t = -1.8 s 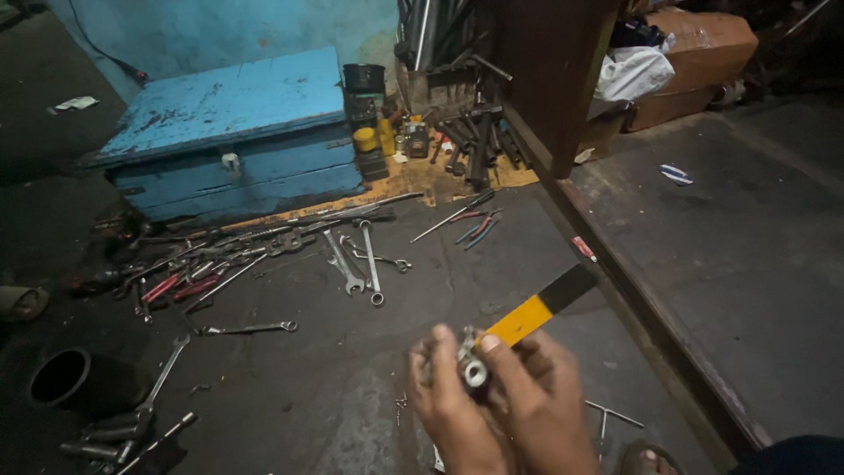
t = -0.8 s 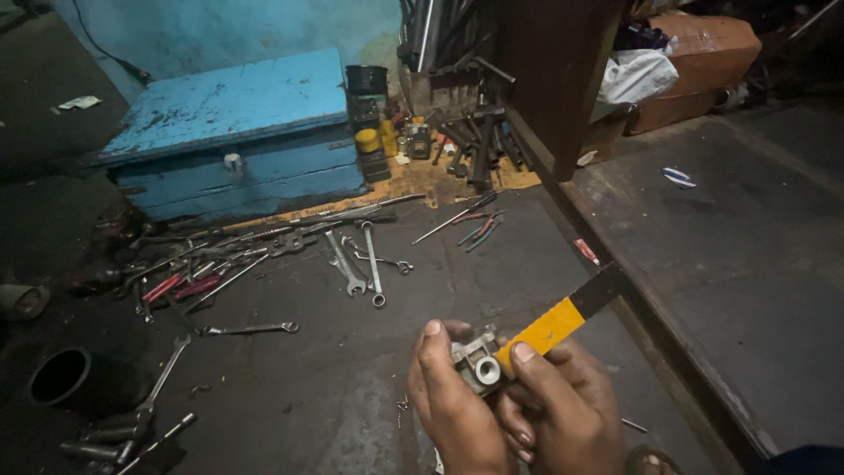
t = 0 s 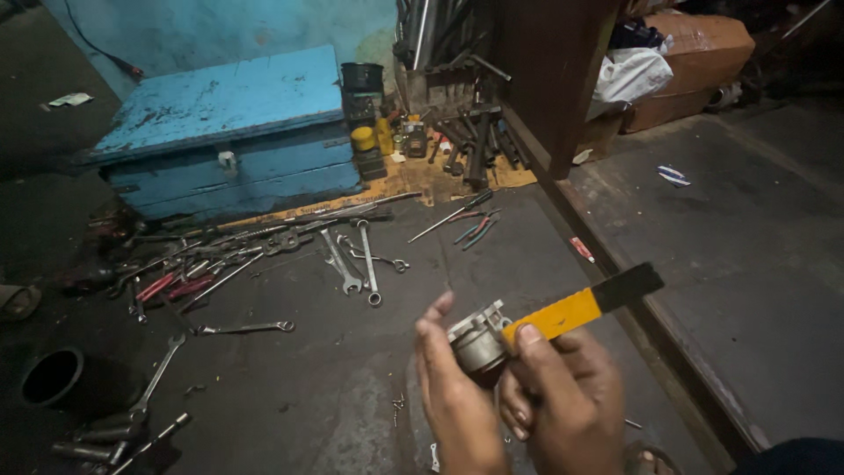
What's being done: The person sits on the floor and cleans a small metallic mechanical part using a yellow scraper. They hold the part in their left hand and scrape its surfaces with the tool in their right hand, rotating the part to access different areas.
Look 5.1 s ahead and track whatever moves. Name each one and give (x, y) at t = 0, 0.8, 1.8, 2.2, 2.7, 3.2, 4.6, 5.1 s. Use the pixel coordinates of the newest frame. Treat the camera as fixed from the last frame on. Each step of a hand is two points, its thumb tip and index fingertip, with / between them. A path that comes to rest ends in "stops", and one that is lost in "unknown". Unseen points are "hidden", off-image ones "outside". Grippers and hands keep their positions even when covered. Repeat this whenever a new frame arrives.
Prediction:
small silver metal housing: (479, 343) (479, 346) (469, 348) (437, 337) (443, 323) (435, 344) (454, 367) (445, 358)
yellow and black scraper blade: (580, 306) (577, 289) (562, 292) (567, 335) (603, 368) (531, 359) (482, 399) (517, 376)
left hand: (416, 326)/(447, 294) (417, 304)/(484, 330) (418, 297)/(476, 310) (388, 296)/(429, 301) (416, 288)/(443, 297) (412, 300)/(433, 297) (446, 330)/(460, 329) (427, 312)/(456, 317)
right hand: (532, 332)/(512, 347) (523, 319)/(513, 334) (509, 333)/(500, 341) (504, 345)/(498, 338) (559, 356)/(536, 278) (538, 363)/(518, 315) (488, 412)/(505, 426) (530, 391)/(543, 378)

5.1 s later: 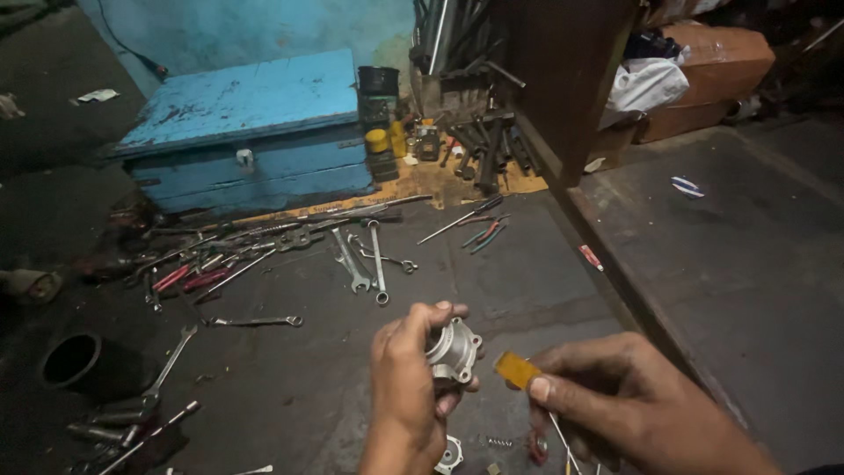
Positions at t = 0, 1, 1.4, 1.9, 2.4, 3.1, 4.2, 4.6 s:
small silver metal housing: (452, 352) (433, 340) (440, 342) (428, 340) (443, 346) (445, 347) (434, 356) (387, 340)
yellow and black scraper blade: (521, 373) (477, 437) (473, 430) (482, 426) (499, 376) (489, 380) (482, 402) (458, 403)
left hand: (436, 307)/(464, 313) (408, 300)/(444, 297) (415, 302)/(450, 298) (399, 300)/(438, 297) (419, 308)/(438, 295) (426, 309)/(437, 300) (396, 332)/(425, 316) (344, 314)/(384, 293)
right hand: (534, 388)/(547, 378) (507, 449)/(466, 408) (497, 446)/(462, 401) (509, 445)/(475, 396) (511, 405)/(500, 357) (501, 404)/(489, 355) (481, 397)/(483, 368) (466, 423)/(464, 383)

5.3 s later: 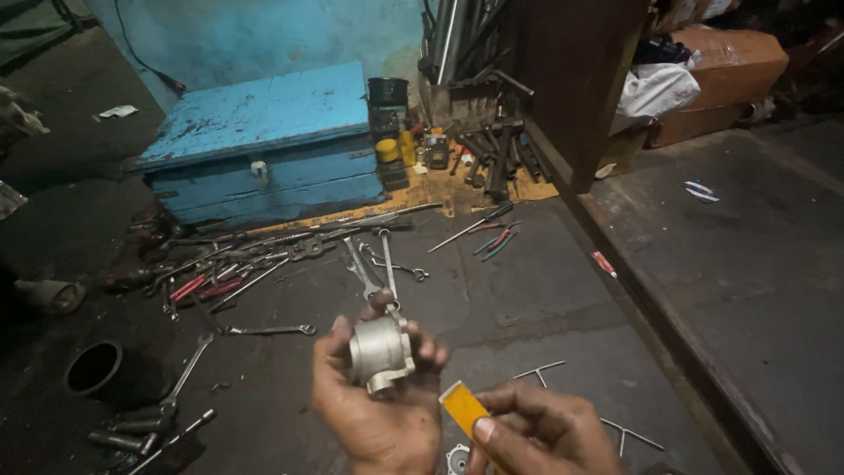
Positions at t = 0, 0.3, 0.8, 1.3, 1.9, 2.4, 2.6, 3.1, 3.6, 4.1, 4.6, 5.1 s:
small silver metal housing: (381, 351) (401, 354) (399, 353) (392, 354) (391, 353) (419, 349) (430, 351) (442, 354) (425, 366) (451, 371) (443, 362) (451, 359)
yellow and black scraper blade: (471, 414) (452, 422) (485, 433) (483, 430) (488, 433) (492, 436) (505, 367) (491, 381) (489, 400) (501, 381) (595, 356) (579, 370)
left hand: (338, 325)/(385, 298) (357, 323)/(405, 296) (357, 324)/(404, 297) (352, 325)/(398, 296) (349, 326)/(398, 293) (374, 324)/(406, 299) (389, 322)/(412, 301) (419, 320)/(422, 301) (389, 350)/(401, 326) (412, 347)/(424, 329) (399, 326)/(434, 315) (412, 316)/(447, 314)
right hand: (481, 425)/(467, 407) (468, 438)/(473, 440) (481, 459)/(475, 411) (480, 461)/(470, 419) outside/(481, 473) (516, 442)/(504, 424) (522, 395)/(512, 368) (513, 411)/(495, 356) (491, 407)/(483, 371) (501, 397)/(516, 345) (574, 369)/(560, 313) (538, 385)/(526, 358)

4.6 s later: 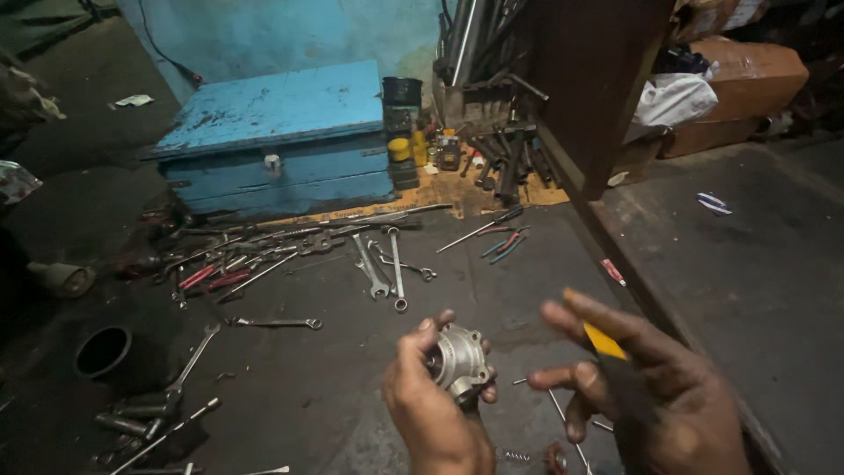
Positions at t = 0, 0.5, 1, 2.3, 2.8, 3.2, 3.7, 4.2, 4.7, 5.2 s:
small silver metal housing: (459, 360) (467, 358) (476, 365) (491, 381) (497, 380) (492, 379) (495, 378) (495, 370) (480, 365) (484, 369)
yellow and black scraper blade: (613, 362) (594, 375) (583, 382) (588, 341) (579, 351) (570, 356) (554, 358) (581, 353) (575, 357) (563, 353)
left hand: (417, 323)/(451, 314) (430, 313)/(464, 314) (445, 316)/(479, 322) (474, 327)/(506, 341) (483, 331)/(496, 335) (474, 334)/(483, 332) (476, 341)/(490, 341) (478, 326)/(487, 325) (472, 325)/(476, 323) (468, 331)/(473, 330)
right hand: (592, 373)/(578, 318) (553, 388)/(541, 361) (527, 384)/(524, 371) (571, 360)/(556, 374) (546, 370)/(556, 387) (530, 373)/(531, 377) (523, 380)/(525, 390) (544, 366)/(541, 373) (533, 358)/(535, 361) (534, 366)/(544, 368)

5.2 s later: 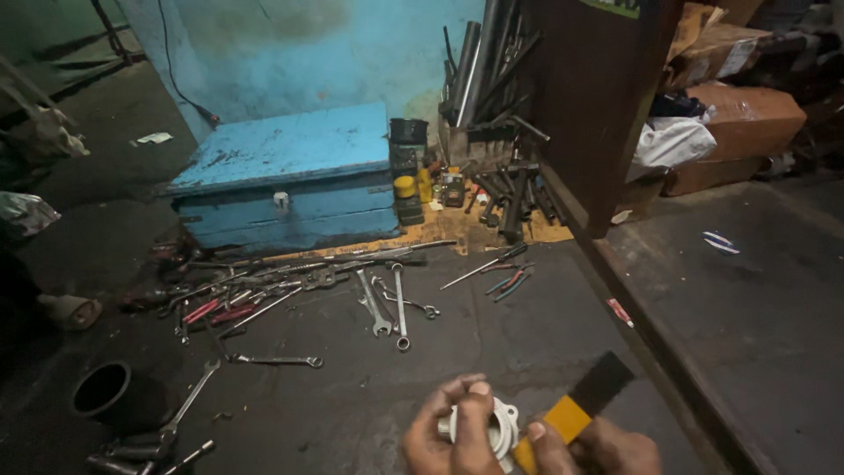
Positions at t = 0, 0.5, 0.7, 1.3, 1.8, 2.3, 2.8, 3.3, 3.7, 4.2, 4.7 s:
small silver metal housing: (491, 429) (493, 429) (495, 430) (492, 426) (498, 434) (489, 431) (528, 400) (507, 332) (498, 322) (490, 300) (409, 296)
yellow and black scraper blade: (572, 412) (575, 424) (579, 418) (584, 415) (583, 419) (561, 386) (588, 359) (586, 310) (578, 289) (571, 271) (597, 282)
left hand: (474, 387)/(480, 386) (479, 387)/(484, 382) (476, 390)/(481, 383) (474, 389)/(483, 380) (474, 395)/(485, 383) (457, 402)/(475, 382) (533, 375)/(525, 355) (498, 297)/(508, 297) (482, 291)/(487, 280) (464, 274)/(476, 266) (373, 279)/(411, 277)
right hand: (543, 425)/(554, 427) (545, 433)/(548, 433) (537, 431)/(536, 441) (528, 446)/(525, 450) (527, 449)/(511, 429) (524, 457)/(523, 456) (557, 411)/(552, 421) (542, 348)/(528, 349) (531, 324)/(519, 324) (527, 301)/(513, 302) (606, 259)/(600, 266)

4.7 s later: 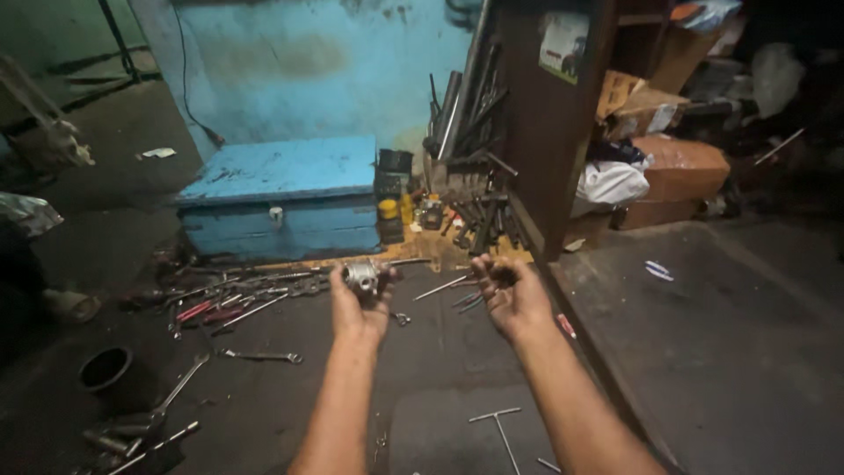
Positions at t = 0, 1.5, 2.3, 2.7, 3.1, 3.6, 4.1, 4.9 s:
small silver metal housing: (361, 278) (434, 341) (424, 324) (420, 319) (423, 319) (417, 320) (415, 319) (418, 327)
yellow and black scraper blade: (498, 273) (489, 320) (486, 322) (486, 313) (489, 311) (479, 307) (478, 307) (500, 302)
left hand: (335, 264)/(363, 264) (421, 311)/(433, 312) (407, 304)/(415, 296) (402, 300)/(408, 291) (403, 301)/(409, 288) (396, 303)/(405, 290) (405, 305)/(410, 289) (386, 295)/(423, 294)
right hand: (506, 257)/(501, 262) (457, 347)/(451, 356) (444, 338)/(444, 339) (445, 330)/(444, 330) (449, 328)/(446, 322) (443, 331)/(442, 333) (445, 337)/(440, 348) (469, 326)/(461, 326)

